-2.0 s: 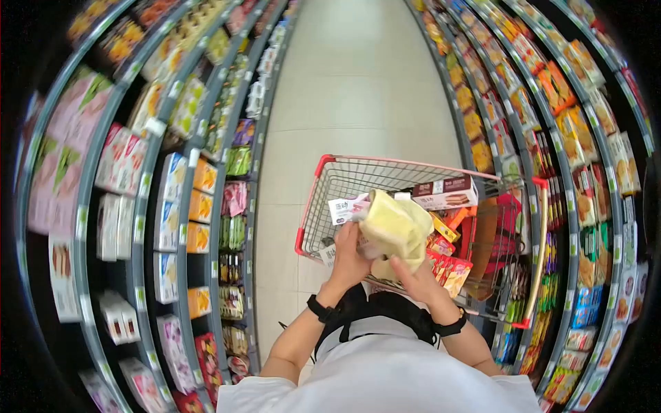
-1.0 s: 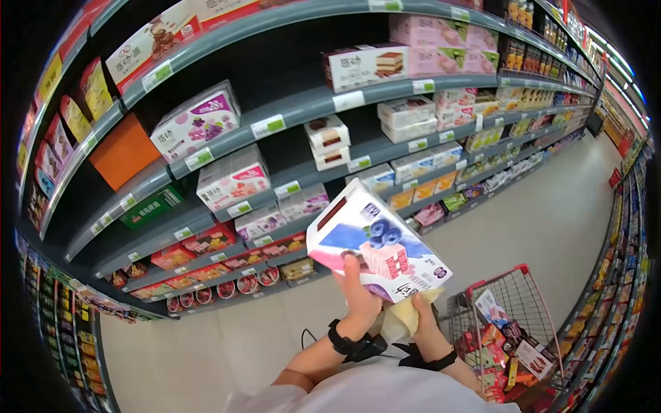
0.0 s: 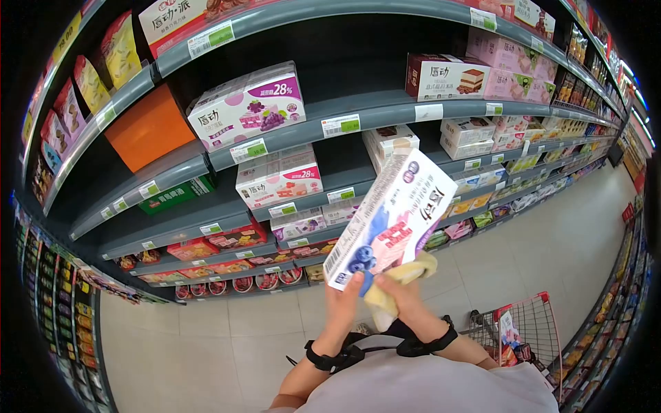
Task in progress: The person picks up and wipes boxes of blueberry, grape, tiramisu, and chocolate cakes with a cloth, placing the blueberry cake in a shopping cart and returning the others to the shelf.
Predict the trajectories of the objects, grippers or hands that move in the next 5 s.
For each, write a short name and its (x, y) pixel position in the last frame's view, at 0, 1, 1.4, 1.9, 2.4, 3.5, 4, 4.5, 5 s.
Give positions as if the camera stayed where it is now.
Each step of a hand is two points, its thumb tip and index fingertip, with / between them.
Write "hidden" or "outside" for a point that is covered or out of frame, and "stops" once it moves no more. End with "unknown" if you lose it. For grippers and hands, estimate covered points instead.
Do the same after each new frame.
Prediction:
yellow cloth: (396, 287) (438, 262) (450, 247) (448, 260) (436, 294) (429, 282) (428, 288) (430, 291) (431, 294)
blueberry cake box: (390, 219) (360, 270) (362, 263) (364, 256) (370, 265) (359, 262) (359, 266) stops
left hand: (359, 272)/(348, 254) (302, 274)/(295, 229) (308, 275)/(311, 260) (290, 270)/(301, 254) (265, 263)/(301, 238) (256, 260)/(297, 243) (284, 275)/(293, 254) (282, 274)/(296, 255) (286, 271)/(299, 254)
right hand: (379, 276)/(382, 256) (421, 299)/(419, 253) (472, 236)/(444, 226) (428, 264)/(427, 246) (441, 246)/(429, 244) (431, 245)/(415, 243) (432, 248)/(415, 246) (435, 252)/(416, 251) (434, 252)/(419, 252)

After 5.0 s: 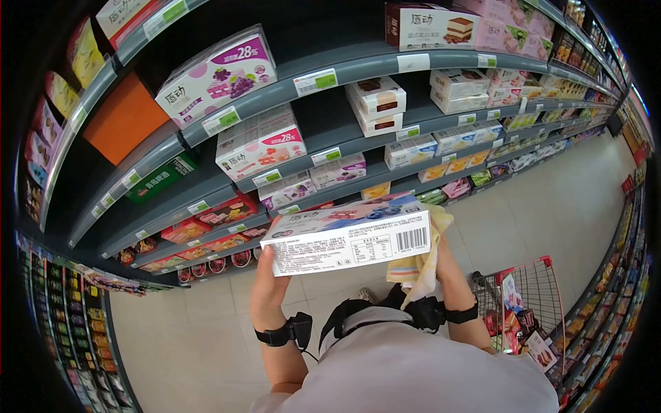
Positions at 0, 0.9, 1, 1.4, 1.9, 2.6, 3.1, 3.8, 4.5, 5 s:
yellow cloth: (426, 260) (415, 253) (415, 252) (415, 250) (416, 250) (432, 222) (440, 211) (464, 212) (453, 78) (433, 65)
blueberry cake box: (347, 234) (346, 233) (347, 232) (349, 226) (347, 226) (349, 231) (351, 232) (376, 186) (348, 62) (333, 31)
left hand: (263, 243)/(280, 223) (267, 235)/(283, 222) (268, 231)/(284, 220) (270, 225)/(287, 216) (265, 225)/(284, 212) (257, 229)/(287, 217) (274, 236)/(278, 210) (321, 219)/(284, 167) (285, 62)/(287, 18) (294, 47)/(285, 11)
right hand: (426, 213)/(410, 213) (415, 209)/(405, 213) (416, 208)/(405, 212) (420, 204)/(406, 208) (416, 210)/(407, 205) (422, 208)/(412, 201) (428, 209)/(421, 200) (447, 209)/(451, 192) (434, 76)/(446, 66) (420, 66)/(422, 53)

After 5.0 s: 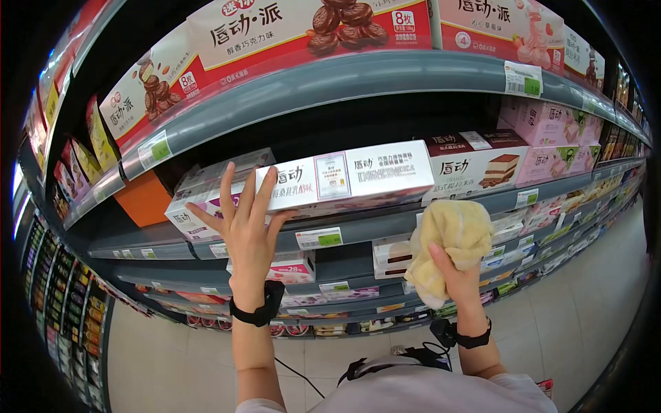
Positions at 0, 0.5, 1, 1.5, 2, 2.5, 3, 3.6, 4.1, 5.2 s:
yellow cloth: (450, 246) (448, 258) (474, 281) (499, 391) outside hidden outside outside outside (502, 352)
blueberry cake box: (504, 411) (504, 411) (504, 411) (504, 411) (504, 411) (506, 412) (495, 410) outside (499, 403) (458, 345)
left hand: (290, 212)/(276, 172) (295, 206)/(282, 165) (309, 222)/(297, 190) (444, 380)/(455, 377) outside (512, 406)/(507, 400) (501, 404)/(495, 398) outside/(524, 411) outside/(481, 400) (455, 364)/(443, 345)
right hand: (432, 249)/(442, 225) (431, 264)/(441, 242) (472, 274)/(483, 260) (493, 385)/(504, 377) outside unknown

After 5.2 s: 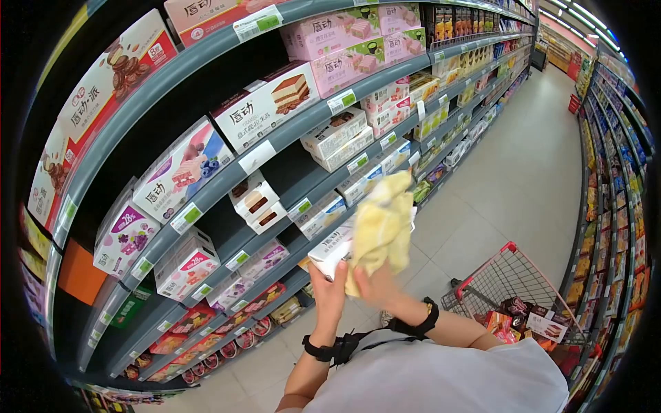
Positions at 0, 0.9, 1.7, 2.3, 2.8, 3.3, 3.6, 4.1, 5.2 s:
yellow cloth: (382, 229) (342, 188) (359, 224) (348, 222) (360, 211) (347, 261) (350, 231) (367, 210) (408, 196)
blueberry cake box: (341, 246) (365, 220) (321, 196) (275, 195) (270, 202) (262, 215) (256, 216) (324, 218) (334, 231)
left hand: (340, 260)/(326, 252) (307, 228)/(323, 225) (320, 241)/(279, 231) (275, 217)/(271, 212) (263, 226)/(262, 216) (246, 242)/(260, 220) (226, 241)/(240, 214) (324, 256)/(294, 224) (281, 253)/(249, 226)
right hand: (355, 269)/(359, 243) (371, 222)/(362, 208) (333, 217)/(333, 189) (331, 240)/(339, 211) (348, 226)/(354, 209) (320, 253)/(317, 231) (343, 234)/(334, 229) (370, 211)/(355, 207) (389, 238)/(399, 194)

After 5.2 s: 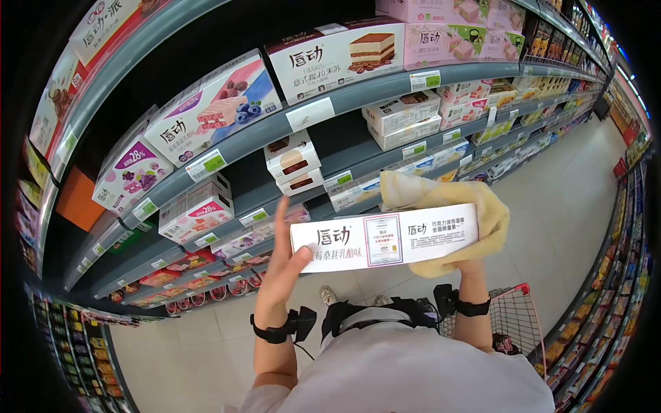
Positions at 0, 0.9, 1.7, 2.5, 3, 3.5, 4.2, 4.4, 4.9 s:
yellow cloth: (470, 219) (389, 235) (424, 248) (425, 233) (416, 253) (383, 239) (317, 134) (292, 111) (260, 92)
blueberry cake box: (384, 237) (362, 244) (371, 221) (329, 204) (326, 213) (287, 196) (187, 94) (174, 79) (178, 70)
left hand: (316, 250)/(282, 199) (383, 282)/(354, 210) (296, 223)/(315, 211) (266, 217)/(250, 198) (265, 223)/(243, 200) (231, 245)/(210, 210) (130, 163)/(125, 153) (118, 139)/(116, 129) (137, 116)/(124, 106)
right hand: (434, 257)/(460, 212) (377, 257)/(373, 225) (426, 236)/(423, 213) (425, 230)/(434, 196) (413, 229)/(415, 197) (388, 205)/(386, 182) (320, 61)/(328, 63) (289, 38)/(295, 44) (249, 45)/(253, 26)

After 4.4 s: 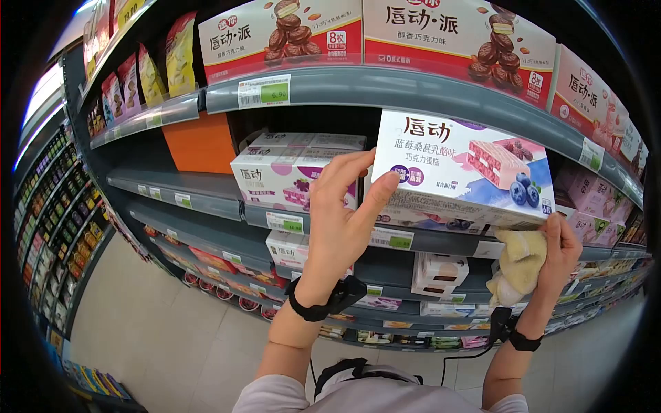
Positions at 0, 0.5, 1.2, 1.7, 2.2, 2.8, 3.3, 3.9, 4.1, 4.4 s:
yellow cloth: (518, 264) (502, 230) (494, 234) (491, 242) (493, 243) (489, 241) (380, 272) (333, 275) (319, 260) (295, 233)
blueberry cake box: (463, 168) (446, 148) (436, 150) stops
grape cake box: (284, 181) (284, 181) (284, 181) (284, 181) (284, 181) (284, 181) (284, 181) (299, 184) (292, 179) (284, 153)
left hand: (394, 180)/(379, 156) (388, 154)/(374, 127) (384, 166)/(361, 126) (378, 176)/(362, 147) (380, 174)/(361, 147) (376, 176)/(360, 147) (239, 179)/(225, 168) (239, 186)/(240, 179) (227, 187)/(222, 175) (216, 158)/(215, 139)
right hand: (552, 217)/(542, 214) (515, 186)/(520, 168) (504, 198)/(508, 174) (503, 204)/(509, 179) (502, 210)/(513, 185) (505, 211)/(517, 186) (387, 244)/(388, 210) (333, 242)/(359, 204) (334, 236)/(362, 193) (316, 205)/(359, 166)

